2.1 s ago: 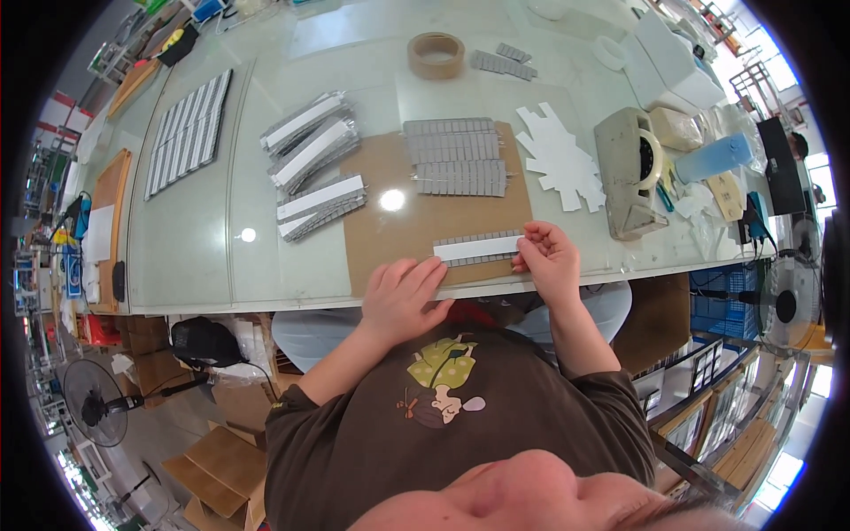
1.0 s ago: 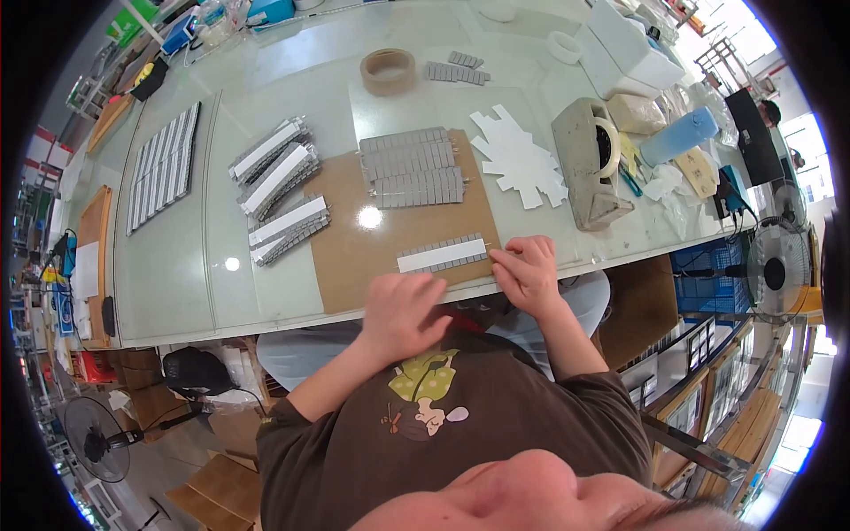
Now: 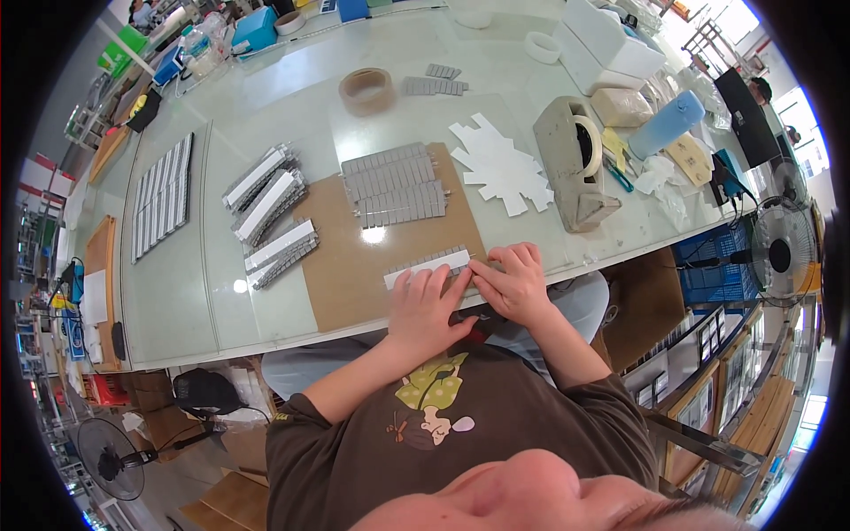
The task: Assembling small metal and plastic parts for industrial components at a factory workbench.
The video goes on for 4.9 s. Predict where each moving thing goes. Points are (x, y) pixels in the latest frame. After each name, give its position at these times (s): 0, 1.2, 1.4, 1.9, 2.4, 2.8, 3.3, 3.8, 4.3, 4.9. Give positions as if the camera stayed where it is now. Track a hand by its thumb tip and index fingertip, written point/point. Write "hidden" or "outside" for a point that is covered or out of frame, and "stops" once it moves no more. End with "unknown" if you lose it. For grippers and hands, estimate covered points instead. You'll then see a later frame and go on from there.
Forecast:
left hand: (471, 318)/(467, 274) (465, 326)/(464, 296) (452, 328)/(453, 307) (443, 343)/(437, 326) (429, 359)/(422, 348) (421, 338)/(422, 333) (422, 284)/(412, 279) (421, 283)/(408, 281) (416, 285)/(403, 282) (401, 326)/(390, 294)
right hand: (480, 280)/(476, 264) (613, 250)/(614, 255) (610, 251)/(612, 257) (459, 346)/(466, 340) (446, 351)/(451, 346) (459, 316)/(460, 309) (467, 267)/(472, 266) (469, 267)/(475, 263) (468, 290)/(472, 265) (433, 308)/(431, 279)

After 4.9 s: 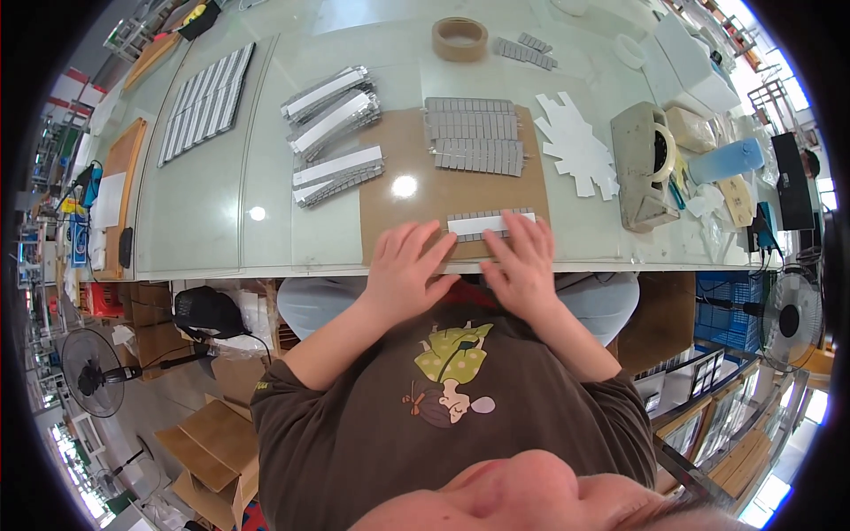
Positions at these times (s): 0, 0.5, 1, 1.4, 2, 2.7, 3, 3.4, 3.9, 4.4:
gray segmented strip with white backing: (491, 223) (490, 225) (509, 267) (497, 284) (484, 281) (485, 287) (484, 291) (468, 300) stops
green-handled snips: (675, 194) (675, 194) (675, 194) (675, 194) (665, 179) (662, 278) (538, 284) (512, 291) (511, 296) (510, 300)
left hand: (449, 275)/(448, 239) (453, 279)/(452, 240) (435, 273)/(438, 260) (497, 261)/(499, 251) (480, 267)/(482, 259) (498, 281)/(499, 274) (491, 288)/(495, 281) (480, 289)/(486, 283) stops
right hand: (485, 264)/(492, 234) (537, 254)/(554, 226) (515, 280)/(520, 261) (522, 288)/(522, 281) (663, 193)/(668, 193) (662, 274)/(668, 246) (542, 281)/(524, 262) (519, 285)/(498, 287) (514, 290)/(494, 288) (513, 289)/(496, 298)

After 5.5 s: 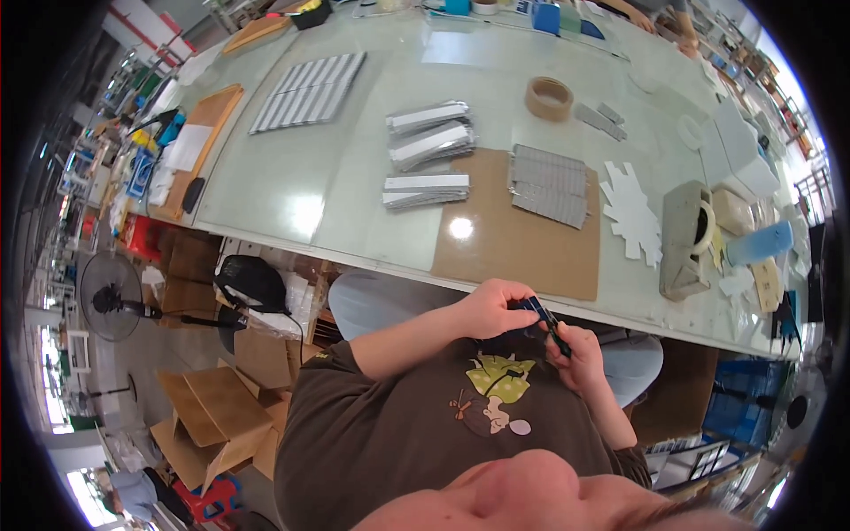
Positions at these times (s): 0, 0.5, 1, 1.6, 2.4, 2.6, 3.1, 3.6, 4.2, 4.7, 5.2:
gray segmented strip with white backing: (521, 320) (520, 313) (526, 317) (526, 319) (513, 316) (513, 317) (508, 317) (503, 317) (525, 308) (510, 307) (428, 202)
green-handled snips: (554, 332) (554, 332) (561, 334) (575, 320) (668, 340) (671, 341) (675, 344) (682, 338) (699, 290) stops
left hand: (530, 320)/(538, 318) (527, 318)/(535, 314) (530, 322)/(538, 317) (533, 325)/(539, 321) (521, 323)/(526, 318) (520, 324)/(524, 320) (516, 324)/(520, 319) (513, 322)/(516, 317) (533, 300)/(537, 294) (505, 278)/(524, 269) (428, 201)/(434, 182)
right hand: (561, 324)/(540, 328) (556, 325)/(535, 327) (559, 325)/(538, 329) (548, 326)/(548, 318) (658, 336)/(662, 335) (659, 334)/(657, 336) (660, 335)/(657, 341) (678, 337)/(672, 334) (553, 341)/(562, 316) (538, 315)/(533, 301) (673, 485)/(706, 406)

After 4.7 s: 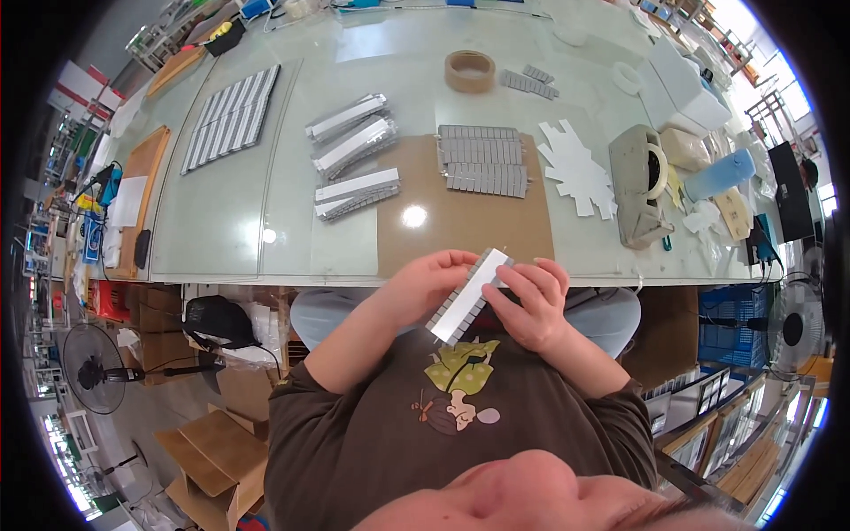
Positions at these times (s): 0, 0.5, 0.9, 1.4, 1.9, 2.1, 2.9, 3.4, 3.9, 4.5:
gray segmented strip with white backing: (469, 296) (367, 206) (366, 185) (356, 193) stops
plain gray segmented strip: (486, 187) (486, 187) (486, 187) (486, 187) (486, 187) (486, 187) (536, 240) (517, 230) (518, 239) (514, 242)
clear acrylic sheet bearing rows of strips: (212, 169) (212, 169) (212, 169) (212, 169) (212, 169) (212, 169) (212, 169) (212, 169) (212, 169) (220, 187)
left hand: (458, 269)/(476, 255) (366, 205)/(370, 184) (359, 182)/(360, 163) (460, 268)/(464, 254) (463, 265)/(465, 260) (462, 266)/(462, 260) (469, 270)/(466, 264) (471, 268)/(473, 259) (449, 269)/(446, 250) (243, 253)/(220, 270)
right hand: (499, 299)/(490, 287) (664, 471)/(686, 395) (703, 429)/(732, 357) (700, 393)/(717, 348) (709, 353)/(716, 324) (581, 198)/(582, 184) (545, 211)/(546, 207) (548, 263)/(557, 240) (534, 265)/(543, 241) (481, 275)/(477, 256)

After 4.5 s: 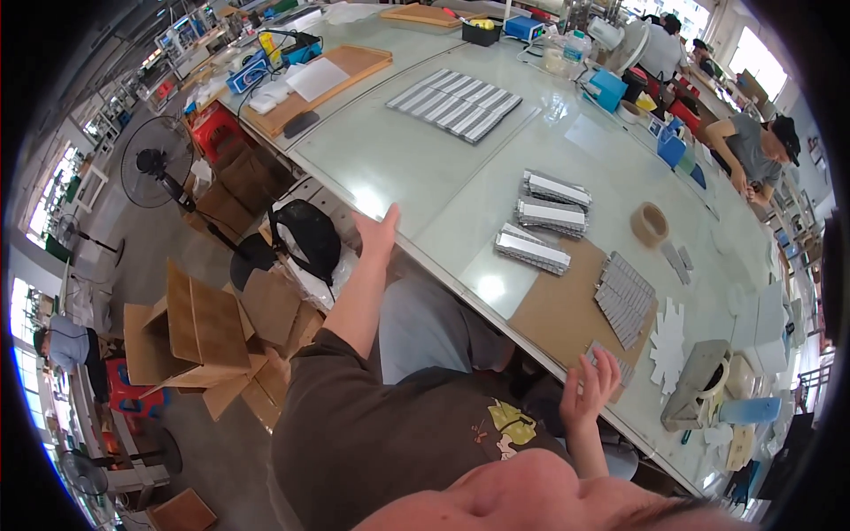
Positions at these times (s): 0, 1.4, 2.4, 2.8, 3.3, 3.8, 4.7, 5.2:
clear acrylic sheet bearing rows of strips: (412, 143) (402, 149) (422, 127) (559, 154) (738, 312) (755, 450) (743, 492) (749, 460)
left hand: (395, 208)/(359, 202) (354, 233)/(344, 201) (367, 236)/(361, 180) (405, 190)/(444, 157) (636, 357)/(690, 285) (717, 441)/(758, 403) (716, 493)/(757, 463) (707, 481)/(755, 444)
right hand: (573, 373)/(583, 358) (421, 214)/(428, 207) (454, 201)/(457, 179) (569, 258)/(577, 212) (713, 426)/(734, 370) (714, 528)/(744, 491) unknown

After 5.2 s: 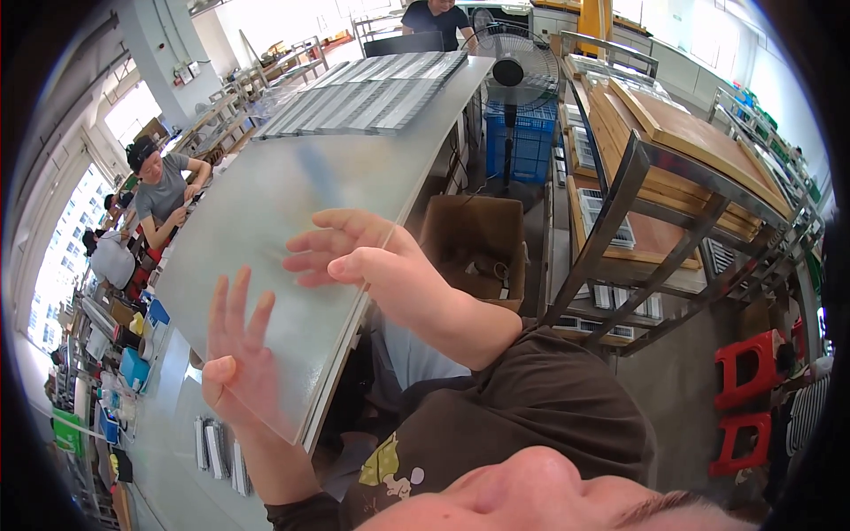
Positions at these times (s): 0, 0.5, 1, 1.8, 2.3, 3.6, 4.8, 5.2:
clear acrylic sheet bearing rows of strips: (303, 199) (305, 203) (308, 205) (308, 204) (309, 202) (324, 194) (515, 131) (558, 133)

